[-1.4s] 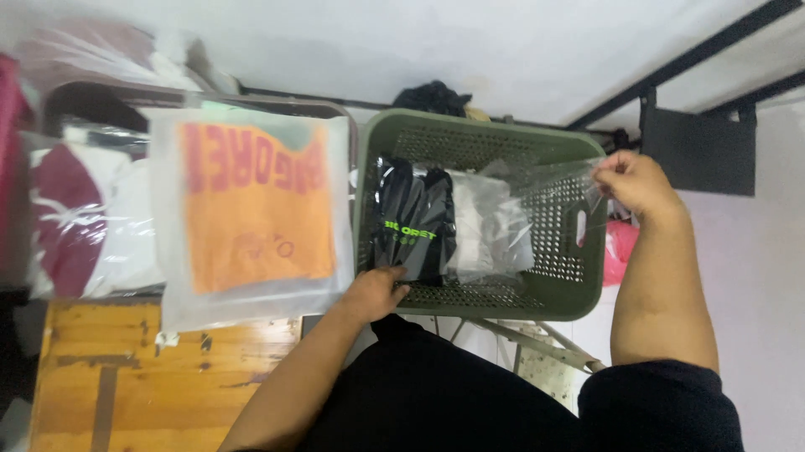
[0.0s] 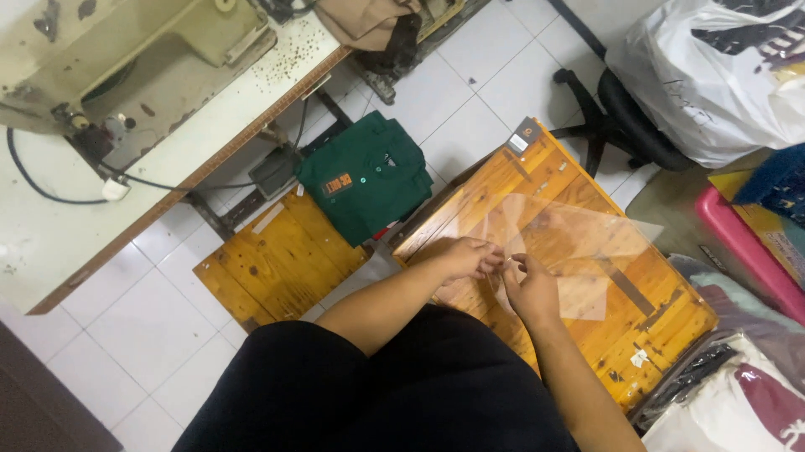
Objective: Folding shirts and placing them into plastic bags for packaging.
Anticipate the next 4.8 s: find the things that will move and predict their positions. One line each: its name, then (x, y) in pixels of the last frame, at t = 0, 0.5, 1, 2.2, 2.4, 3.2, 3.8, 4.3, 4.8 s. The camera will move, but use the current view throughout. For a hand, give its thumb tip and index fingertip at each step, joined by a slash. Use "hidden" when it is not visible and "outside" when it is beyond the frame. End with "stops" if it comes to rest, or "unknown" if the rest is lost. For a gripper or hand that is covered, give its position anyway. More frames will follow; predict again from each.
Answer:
clear plastic bag: (563, 254) (539, 223) (516, 205) (626, 287) (626, 287) (626, 287) (626, 287) (626, 287) hidden
dark green button shirt: (365, 176) (365, 176) (361, 168) (433, 132) (575, 167) (566, 299) (584, 294) (583, 286) (588, 296)
left hand: (498, 245)/(502, 249) (450, 214)/(453, 216) (342, 195)/(321, 197) (456, 137)/(453, 133) (590, 190)/(604, 177) (537, 289)/(537, 256) (609, 331)/(608, 316) (612, 316)/(598, 301) (603, 275)/(590, 259)
right hand: (505, 268)/(515, 259) (507, 254)/(512, 249) (493, 268)/(500, 244) (551, 304)/(573, 290) (562, 318)/(580, 297) (620, 345)/(620, 339) (620, 355)/(626, 355) (628, 363)/(632, 357) (617, 348)/(617, 354)

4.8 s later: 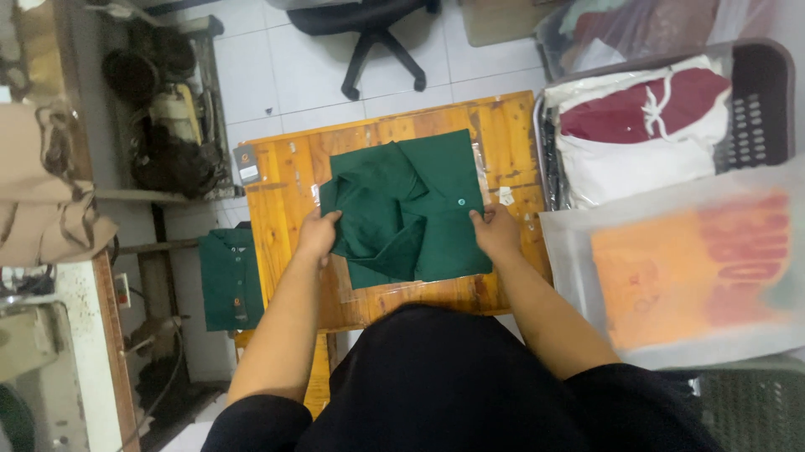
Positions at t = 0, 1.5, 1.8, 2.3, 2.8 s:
dark green button shirt: (405, 210) (373, 219) (368, 221) (371, 222) (356, 227)
left hand: (347, 216)/(343, 207) (286, 231)/(263, 232) (245, 229)/(245, 230) (263, 245)/(245, 238) (284, 255)/(254, 221)
right hand: (472, 215)/(485, 214) (381, 229)/(397, 225) (396, 228)/(402, 229) (390, 233)/(404, 228) (375, 257)/(395, 219)

